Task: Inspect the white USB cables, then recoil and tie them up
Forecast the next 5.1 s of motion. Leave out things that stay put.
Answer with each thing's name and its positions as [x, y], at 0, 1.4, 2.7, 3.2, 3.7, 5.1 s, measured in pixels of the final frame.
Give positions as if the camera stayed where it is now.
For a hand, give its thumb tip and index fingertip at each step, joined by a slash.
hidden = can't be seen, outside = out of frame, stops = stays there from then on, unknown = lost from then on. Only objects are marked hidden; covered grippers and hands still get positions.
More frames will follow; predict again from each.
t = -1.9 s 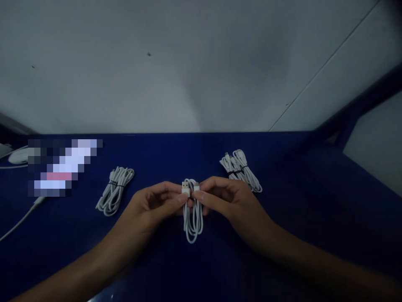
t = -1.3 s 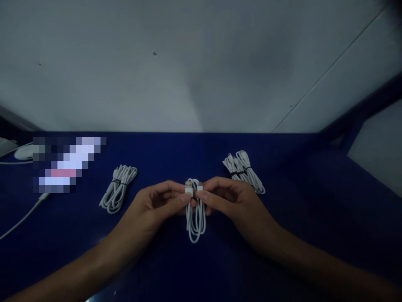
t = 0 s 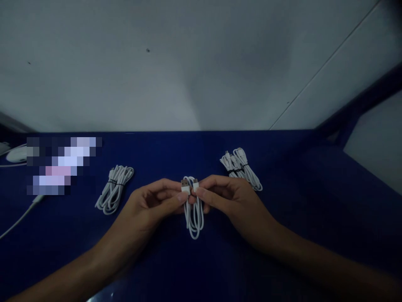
left hand: [189, 194]/[198, 189] [191, 201]/[189, 197] [190, 204]/[195, 193] [194, 204]/[198, 195] stops
right hand: [193, 189]/[190, 198] [191, 205]/[202, 200] [188, 201]/[203, 200] [189, 196]/[203, 202] stops

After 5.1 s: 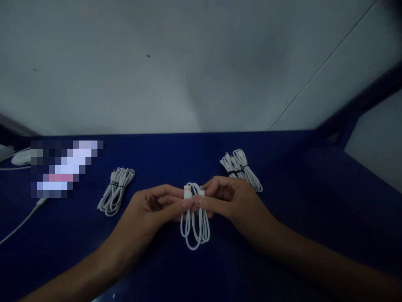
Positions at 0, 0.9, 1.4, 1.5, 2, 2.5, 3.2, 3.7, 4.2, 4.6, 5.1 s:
white USB cable: [195, 216] [183, 187] [189, 203] [191, 206] [187, 211] [174, 206] [185, 214] [194, 218] [213, 212] [215, 210] [189, 234]
left hand: [194, 204]/[197, 196] [167, 176]/[166, 168] [185, 191]/[182, 184] [186, 194]/[186, 190] [187, 198]/[189, 199] [174, 189]/[174, 190] [183, 200]/[200, 195] [173, 197]/[195, 209] [182, 216]/[207, 247] [179, 197]/[192, 219] [160, 185]/[170, 205]
right hand: [190, 199]/[204, 204] [204, 173]/[205, 182] [189, 202]/[198, 202] [188, 207]/[195, 202] [185, 215]/[195, 206] [181, 219]/[179, 228] [178, 226]/[180, 236] [179, 226]/[185, 227] [200, 203]/[224, 210] [193, 204]/[201, 205] [212, 197]/[186, 206]

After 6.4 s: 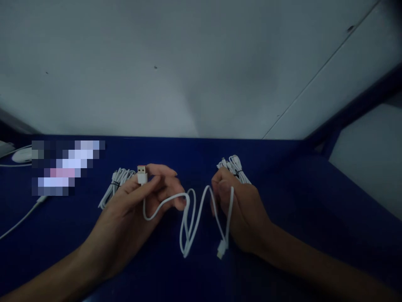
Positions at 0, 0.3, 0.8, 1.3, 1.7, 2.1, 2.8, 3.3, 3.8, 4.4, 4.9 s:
white USB cable: [189, 218] [195, 215] [182, 196] [188, 198] [194, 203] [193, 198] [192, 194] [184, 192] [189, 190] [192, 191] [186, 194]
left hand: [163, 173]/[174, 176] [168, 179]/[183, 188] [150, 164]/[165, 160] unknown
right hand: [214, 179]/[215, 202] [206, 182]/[211, 194] [207, 171]/[198, 184] [217, 162]/[186, 175] [193, 197]/[183, 188] [196, 202]/[192, 182] [201, 185]/[193, 173] [211, 168]/[194, 180] [212, 166]/[197, 181] [220, 160]/[202, 174] [218, 163]/[203, 179]

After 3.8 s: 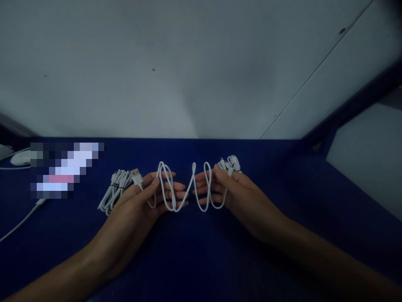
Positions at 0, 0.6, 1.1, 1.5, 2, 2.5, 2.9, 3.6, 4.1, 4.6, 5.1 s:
white USB cable: [187, 190] [190, 190] [184, 194] [183, 199] [193, 204] [193, 204] [193, 191] [187, 189] [188, 194] stops
left hand: [163, 179]/[174, 177] [168, 180]/[175, 175] [168, 179]/[174, 179] [171, 180]/[179, 183] [187, 193]/[191, 192] [182, 187]/[187, 185] [171, 180]/[178, 179] [164, 178]/[170, 174] [182, 185]/[183, 179] [186, 188]/[185, 181] [176, 178]/[189, 181]
right hand: [210, 165]/[195, 180] [218, 159]/[200, 174] [215, 162]/[201, 178] [211, 165]/[201, 186] [185, 204]/[193, 203] [189, 190]/[194, 205] [211, 167]/[211, 185] [209, 168]/[203, 178] [202, 175]/[191, 184] [199, 179]/[195, 195] [193, 187]/[185, 188]

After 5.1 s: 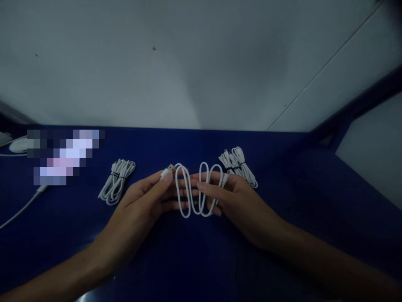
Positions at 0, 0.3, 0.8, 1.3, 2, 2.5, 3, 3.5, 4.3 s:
white USB cable: [192, 190] [191, 188] [191, 184] [190, 186] [193, 186] [190, 181] [193, 177] stops
left hand: [177, 171]/[191, 174] [168, 164]/[181, 166] [159, 163]/[174, 165] [156, 164]/[169, 165] [160, 164]/[172, 165] [156, 159]/[172, 159] [160, 159]/[175, 152] [175, 173]/[183, 168] [174, 169]/[182, 169]
right hand: [195, 181]/[186, 181] [199, 173]/[189, 183] [206, 167]/[192, 175] [205, 167]/[194, 181] [203, 167]/[201, 182] [210, 158]/[194, 167] [213, 153]/[195, 160] [213, 153]/[196, 163] [214, 153]/[197, 164]

